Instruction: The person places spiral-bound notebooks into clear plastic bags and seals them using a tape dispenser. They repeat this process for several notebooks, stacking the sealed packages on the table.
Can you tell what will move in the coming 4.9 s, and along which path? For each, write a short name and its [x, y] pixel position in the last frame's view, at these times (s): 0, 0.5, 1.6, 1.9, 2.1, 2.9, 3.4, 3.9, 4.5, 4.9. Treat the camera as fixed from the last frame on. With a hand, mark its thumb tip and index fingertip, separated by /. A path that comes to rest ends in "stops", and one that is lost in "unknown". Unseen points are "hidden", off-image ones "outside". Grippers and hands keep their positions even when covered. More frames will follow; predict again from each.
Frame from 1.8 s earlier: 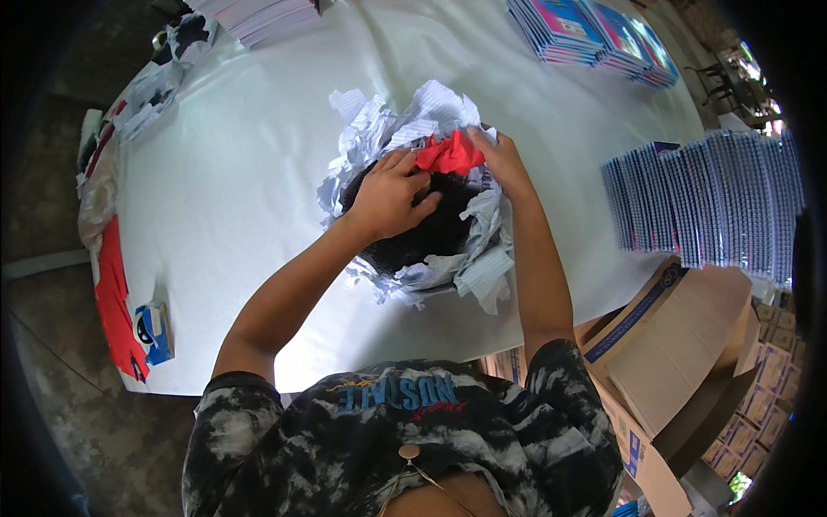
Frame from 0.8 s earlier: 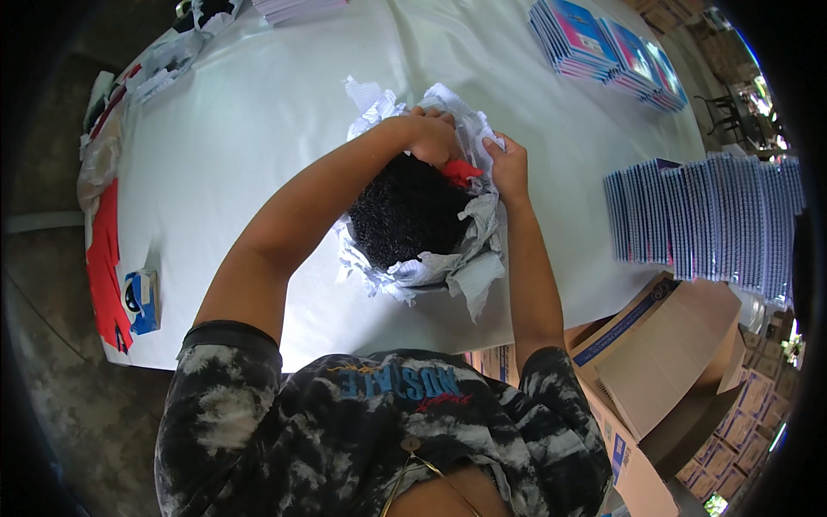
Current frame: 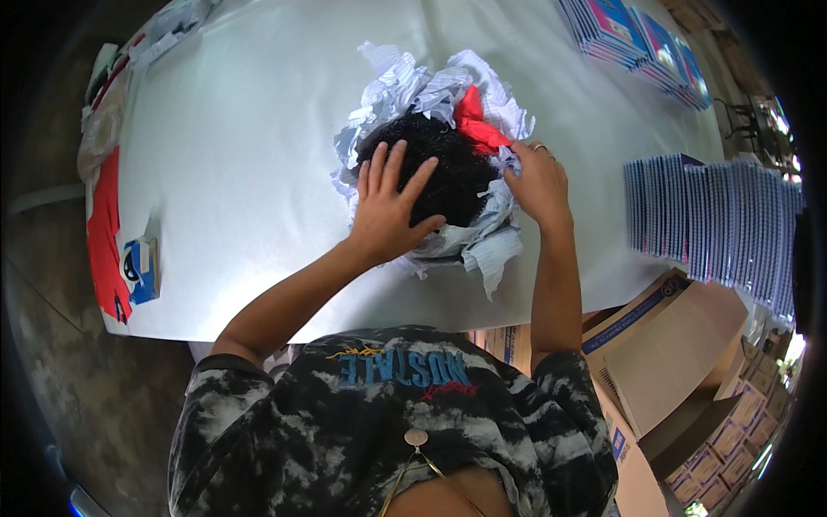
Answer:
bowl of crumpled white paper with black center and red scrap: [429, 171] [420, 168] [429, 165] [440, 173] [441, 174] [431, 178] [432, 168] [431, 177] [435, 134] [435, 134]
left hand: [436, 211]/[436, 160] [385, 192]/[371, 151] [402, 202]/[398, 167] [436, 182]/[437, 140] [455, 197]/[456, 142] [460, 127]/[440, 115] [417, 75]/[410, 64] [403, 90]/[400, 67] [237, 354]/[228, 343] [198, 403]/[189, 398]
right hand: [508, 169]/[512, 152] [448, 189]/[433, 157] [448, 256]/[449, 231] [463, 269]/[456, 265] [459, 268]/[452, 265] [463, 240]/[457, 227] [406, 197]/[414, 148] [418, 172]/[428, 135] [269, 289]/[257, 284] [184, 314]/[179, 302]

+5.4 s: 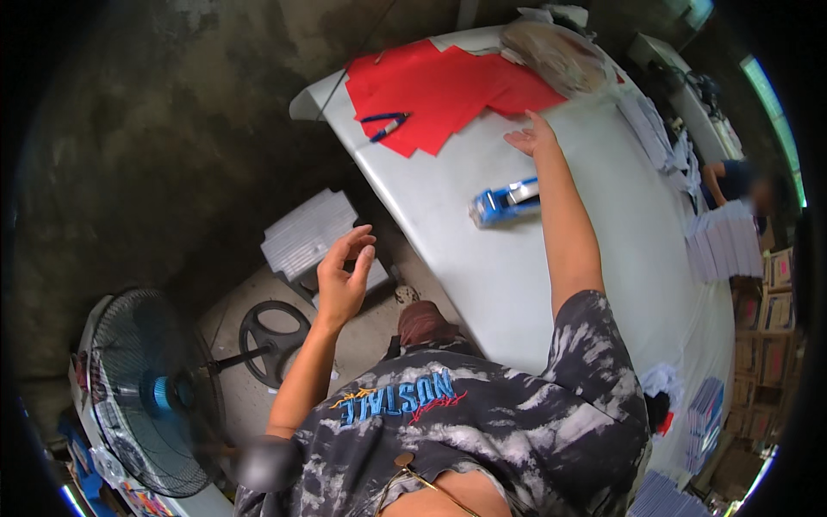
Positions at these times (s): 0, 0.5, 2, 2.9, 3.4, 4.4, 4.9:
red fabric sheet: [442, 94] [425, 97] [424, 85] [376, 144] hidden hidden hidden
blue thread snips: [386, 124] [386, 124] [410, 97] [377, 155] hidden hidden hidden
teal plastic stool: hidden hidden hidden [377, 485] [395, 483] [393, 507] [420, 497]
white plastic stool: hidden hidden hidden [304, 497] [304, 497] [300, 489] [256, 458]
left hand: [370, 250]/[366, 229] [406, 147]/[396, 122] [406, 124]/[398, 108] [352, 431]/[350, 433] [445, 461]/[454, 462] [397, 459]/[389, 440] [424, 455]/[439, 428]
right hand: [525, 109]/[523, 119] [502, 99]/[502, 106] [433, 130]/[462, 129] [318, 313]/[303, 310] [317, 431]/[311, 430] [277, 473]/[279, 464] [236, 443]/[240, 443]

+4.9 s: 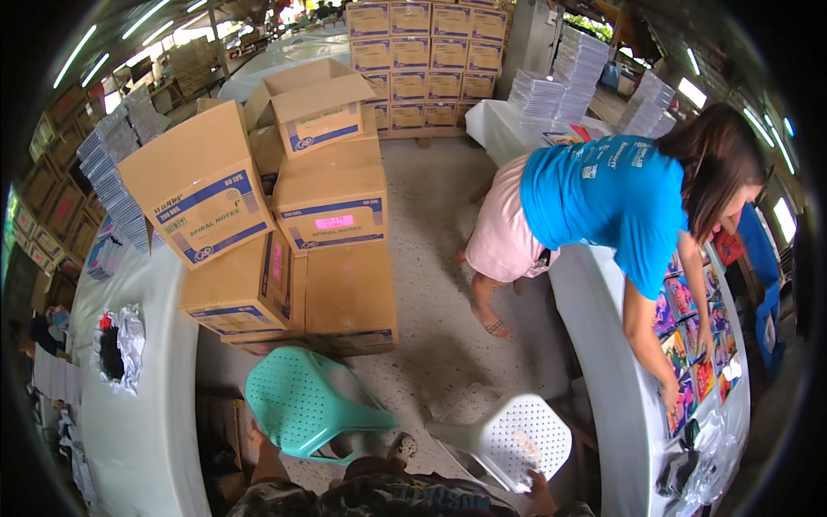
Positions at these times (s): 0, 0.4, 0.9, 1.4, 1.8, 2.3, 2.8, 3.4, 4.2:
teal plastic stool: [300, 402] [295, 411] [325, 323] [325, 323] [325, 323] [325, 323] [325, 323] [325, 323] hidden
left hand: [299, 421]/[283, 431] [325, 417]/[297, 416] [323, 396]/[311, 399] [349, 265]/[339, 261] [384, 160]/[377, 157] [420, 102]/[417, 100] [407, 73]/[405, 73] [337, 79]/[329, 65] [378, 116]/[372, 120]
right hand: [524, 475]/[524, 468] [475, 460]/[502, 451] [488, 462]/[509, 460] [482, 275]/[486, 271] [458, 170]/[456, 163] [457, 135]/[454, 133] [455, 107]/[457, 105] [444, 101]/[442, 101] [474, 149]/[476, 154]

